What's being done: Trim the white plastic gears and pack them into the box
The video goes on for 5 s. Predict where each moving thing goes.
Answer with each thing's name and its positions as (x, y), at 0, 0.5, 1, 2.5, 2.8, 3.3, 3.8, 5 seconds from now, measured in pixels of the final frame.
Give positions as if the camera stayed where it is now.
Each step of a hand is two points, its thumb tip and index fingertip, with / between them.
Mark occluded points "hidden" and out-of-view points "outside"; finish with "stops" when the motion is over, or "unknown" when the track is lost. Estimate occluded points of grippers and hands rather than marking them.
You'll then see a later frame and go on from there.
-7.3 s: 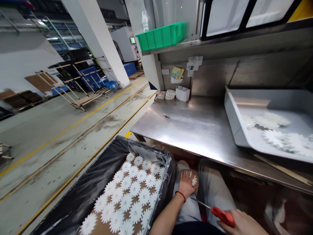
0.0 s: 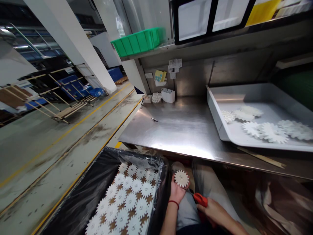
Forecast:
red-handled trimming tool: hidden (202, 197) (208, 191) stops

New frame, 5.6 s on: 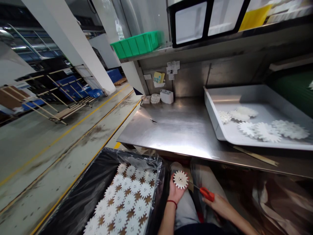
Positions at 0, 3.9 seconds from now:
red-handled trimming tool: (204, 192) (211, 200)
left hand: (175, 172)/(181, 172) (186, 187)/(181, 175)
right hand: (204, 197)/(205, 201) (213, 205)/(216, 209)

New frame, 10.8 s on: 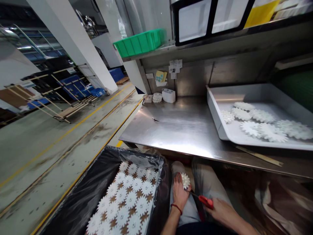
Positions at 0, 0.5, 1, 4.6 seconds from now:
white plastic gear: (184, 181) (184, 179) (193, 174) hidden
red-handled trimming tool: hidden (211, 202) (230, 213) hidden
left hand: (189, 186)/(182, 174) (186, 179)/(182, 171) (189, 169)/(193, 167) unknown

